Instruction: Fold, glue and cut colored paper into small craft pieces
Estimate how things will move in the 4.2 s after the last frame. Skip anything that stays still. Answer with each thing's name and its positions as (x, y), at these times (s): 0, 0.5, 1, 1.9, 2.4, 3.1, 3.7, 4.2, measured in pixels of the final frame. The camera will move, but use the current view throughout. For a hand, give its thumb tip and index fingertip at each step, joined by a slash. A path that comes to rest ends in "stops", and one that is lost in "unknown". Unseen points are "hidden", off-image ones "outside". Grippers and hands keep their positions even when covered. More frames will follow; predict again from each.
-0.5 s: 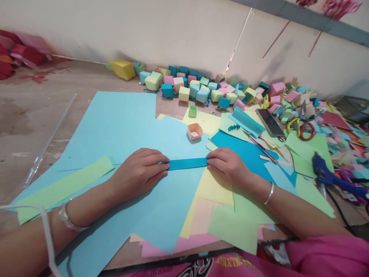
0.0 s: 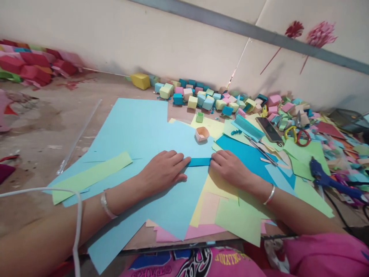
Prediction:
dark blue paper strip: (199, 162) (201, 162) (201, 160) (199, 160) (198, 163) (198, 170) (197, 178) (196, 179)
left hand: (186, 175)/(188, 163) (193, 167)/(191, 164) (193, 163)/(196, 156) (189, 159)/(192, 160) (190, 158)/(195, 155) (194, 162)/(195, 168) (197, 172)/(194, 180) (196, 173)/(191, 183)
right hand: (214, 163)/(215, 166) (217, 169)/(214, 170) (214, 160)/(211, 159) (211, 161)/(209, 161) (207, 167)/(206, 161) (210, 163)/(210, 166) (209, 170)/(209, 174) (207, 169)/(207, 174)

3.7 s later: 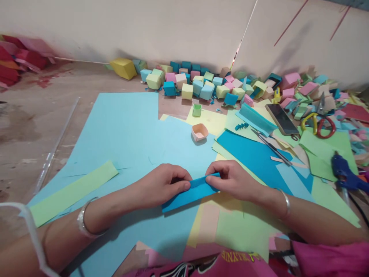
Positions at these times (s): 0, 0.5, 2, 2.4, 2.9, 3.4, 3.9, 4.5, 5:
dark blue paper strip: (194, 192) (192, 192) (199, 176) (198, 176) (196, 172) (193, 168) (188, 170) stops
left hand: (193, 185)/(190, 193) (192, 185)/(187, 195) (188, 174)/(180, 183) (187, 170)/(168, 182) (181, 168)/(180, 173) (173, 166)/(173, 170) (167, 164)/(173, 170) (170, 178)/(166, 181) (170, 176)/(167, 180)
right hand: (209, 181)/(209, 185) (205, 180)/(206, 185) (218, 161)/(218, 169) (217, 161)/(218, 170) (216, 160)/(217, 168) (219, 159)/(212, 160) (211, 173)/(210, 179) (211, 174)/(210, 180) (204, 180)/(203, 179)

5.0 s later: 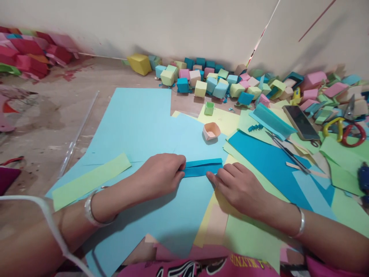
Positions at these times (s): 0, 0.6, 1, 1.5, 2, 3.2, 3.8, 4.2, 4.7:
left hand: (179, 172)/(176, 176) (183, 171)/(183, 182) (183, 183)/(194, 178) (182, 184)/(194, 177) (158, 183)/(168, 179) (194, 178)/(197, 171) (184, 173)/(186, 177) (189, 174)/(186, 178) (190, 171)/(184, 175)
right hand: (214, 180)/(213, 179) (211, 184)/(199, 177) (210, 184)/(203, 175) (214, 184)/(210, 184) (214, 182)/(216, 188) (215, 174)/(210, 173) (216, 172)/(214, 177) (214, 173)/(218, 178) (214, 172)/(220, 178)

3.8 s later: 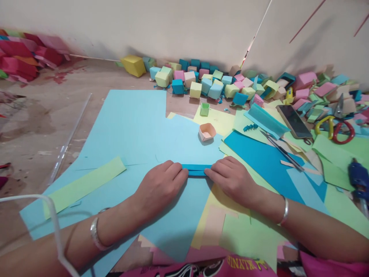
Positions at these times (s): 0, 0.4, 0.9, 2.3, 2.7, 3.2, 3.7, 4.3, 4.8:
dark blue paper strip: (197, 170) (197, 171) (197, 172) (198, 172) (198, 171) (198, 172) (200, 171) (197, 174) (201, 176)
left hand: (180, 175)/(183, 179) (185, 175)/(183, 179) (186, 173)/(180, 177) (185, 172)/(179, 175) (188, 180)/(190, 180) (182, 183)/(182, 188) (186, 166)/(185, 167) (195, 176)/(184, 174) (193, 178)/(187, 181)
right hand: (212, 173)/(211, 178) (211, 174)/(214, 179) (210, 173)/(217, 178) (214, 171)/(218, 176) (210, 181)/(209, 184) (223, 187)/(223, 195) (223, 183)/(223, 194) (211, 181)/(204, 176) (214, 172)/(210, 173)

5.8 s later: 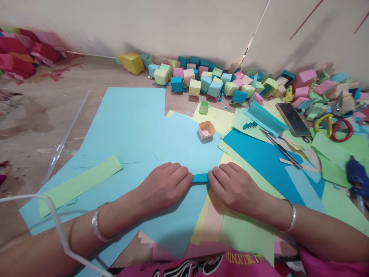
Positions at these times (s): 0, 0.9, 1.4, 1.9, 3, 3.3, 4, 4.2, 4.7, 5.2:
dark blue paper strip: (200, 178) (199, 174) (198, 174) (198, 175) (202, 190) (202, 182) (202, 171) (202, 170) (210, 166) (216, 162)
left hand: (188, 180)/(186, 183) (187, 171)/(189, 174) (185, 180)/(184, 183) (185, 177)/(180, 181) (194, 189)/(192, 195) (193, 183)/(190, 189) (192, 177)/(194, 181) (192, 181)/(195, 180) (216, 168)/(213, 179) (217, 173)/(214, 180)
right hand: (216, 180)/(215, 183) (214, 167)/(209, 173) (213, 180)/(216, 187) (216, 175)/(213, 179) (214, 190)/(219, 195) (217, 185)/(216, 192) (218, 160)/(225, 172) (219, 158)/(219, 163) (220, 164)/(215, 156) (229, 144)/(229, 154)

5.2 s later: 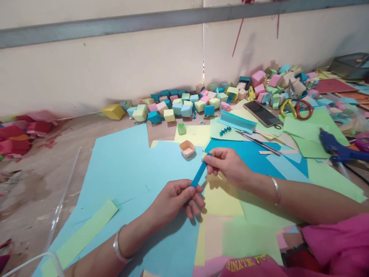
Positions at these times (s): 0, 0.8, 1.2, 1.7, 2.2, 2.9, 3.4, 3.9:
dark blue paper strip: (198, 177) (202, 191) (197, 200) (199, 196) (193, 181) (195, 176) (195, 177) (193, 179)
left hand: (201, 187)/(203, 193) (210, 199)/(210, 203) (203, 208)/(213, 206) (201, 200)/(211, 197) (184, 188)/(191, 184) (183, 182)/(189, 181) (185, 184)/(190, 183) (182, 181)/(185, 179)
right hand: (202, 158)/(208, 165) (202, 183)/(187, 174) (199, 189)/(184, 182) (201, 189)/(186, 180) (198, 189)/(194, 177) (199, 176)/(200, 174) (202, 174)/(203, 175) (199, 180)/(200, 182)

